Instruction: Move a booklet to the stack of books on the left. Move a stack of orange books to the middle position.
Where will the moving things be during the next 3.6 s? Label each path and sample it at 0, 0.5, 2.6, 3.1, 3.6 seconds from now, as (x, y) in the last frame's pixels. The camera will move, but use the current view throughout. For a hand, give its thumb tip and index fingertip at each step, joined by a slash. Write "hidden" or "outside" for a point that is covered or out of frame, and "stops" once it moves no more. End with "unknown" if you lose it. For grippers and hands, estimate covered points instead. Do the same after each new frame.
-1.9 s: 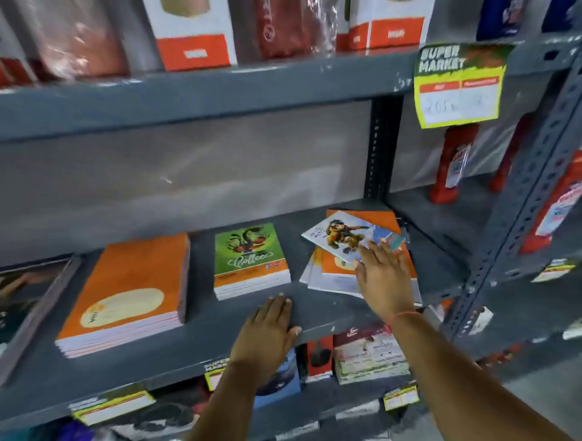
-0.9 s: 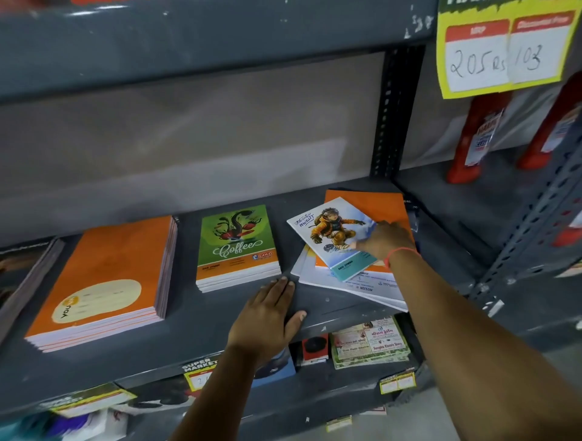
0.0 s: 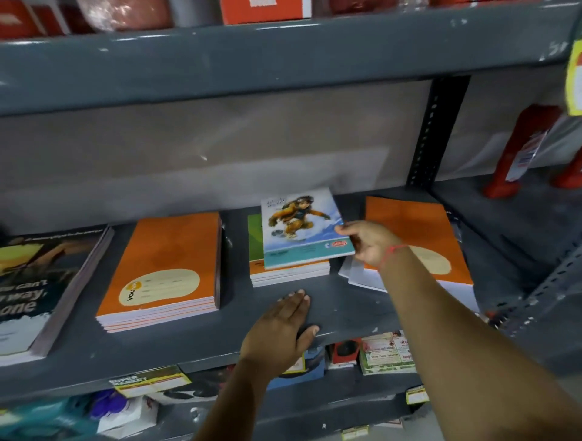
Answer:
small booklet with snowboarder cover: (304, 226) (288, 242) (274, 246) stops
orange notebook: (416, 238) (416, 238) (336, 216) (149, 252) (155, 259)
left hand: (315, 311)/(308, 315) (315, 314)/(309, 325) (295, 258)/(302, 244) (93, 297)/(78, 298) (106, 298)/(105, 306)
right hand: (334, 233)/(334, 233) (313, 244)/(324, 245) (376, 239)/(379, 238) (198, 262)/(199, 262) (202, 264)/(203, 275)

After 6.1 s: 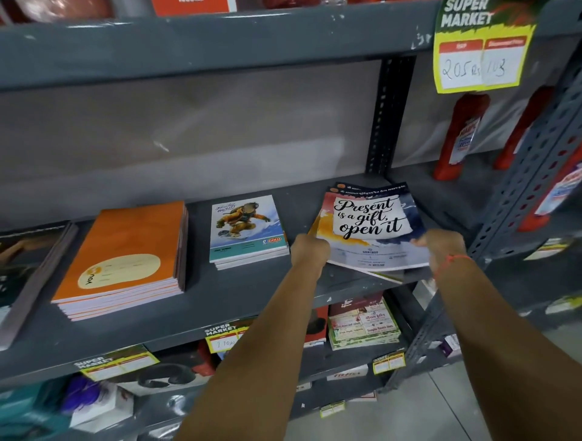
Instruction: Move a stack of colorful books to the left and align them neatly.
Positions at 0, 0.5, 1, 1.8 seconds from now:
colorful 'Present is a gift' notebook: (368, 225) (269, 196) (80, 231) (62, 272)
left hand: (319, 251)/(316, 249) (181, 233)/(183, 230) outside outside
right hand: (417, 226)/(415, 236) (275, 217)/(276, 212) (28, 260)/(18, 268) outside/(26, 299)

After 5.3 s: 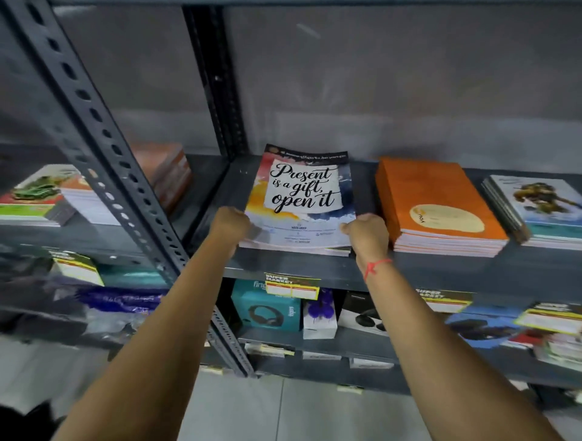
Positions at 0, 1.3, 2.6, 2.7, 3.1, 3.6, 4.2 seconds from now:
left hand: (243, 219)/(251, 221) (255, 243)/(241, 220) (252, 235)/(240, 218) (251, 235)/(239, 218) stops
right hand: (343, 224)/(349, 223) (332, 249)/(352, 221) (337, 246)/(352, 223) (338, 245)/(352, 223) (337, 243)/(352, 222) stops

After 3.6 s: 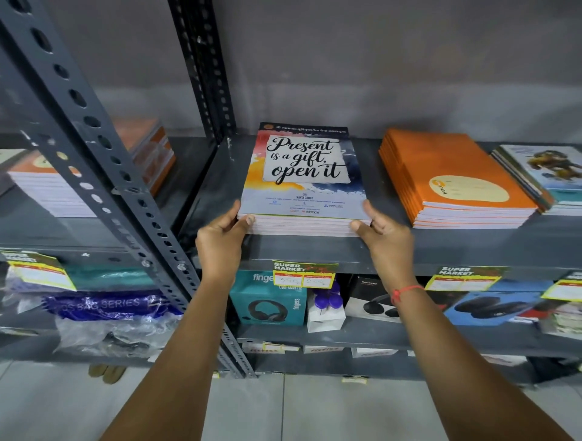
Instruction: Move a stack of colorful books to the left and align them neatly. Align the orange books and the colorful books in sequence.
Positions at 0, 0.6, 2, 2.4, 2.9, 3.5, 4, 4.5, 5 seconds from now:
small booklet with snowboarder cover: (548, 171) (548, 171) (548, 171) (548, 171) (548, 171) (536, 178) (520, 179) stops
stack of large colorful notebooks: (302, 226) (301, 227) (268, 233) stops
stack of small booklets with green Coffee cover: (559, 208) (559, 208) (559, 208) (559, 208) (559, 208) outside outside outside outside
left hand: (249, 217)/(234, 201) (249, 217)/(236, 202) (431, 211)/(406, 187) (430, 211)/(408, 189) (434, 204)/(416, 188) outside/(550, 167) (572, 201)/(543, 180) (562, 201)/(541, 183) (562, 202)/(539, 184)
right hand: (352, 220)/(364, 200) (355, 218)/(366, 197) (514, 213)/(514, 190) (510, 211)/(515, 191) (524, 219)/(521, 194) outside outside outside outside

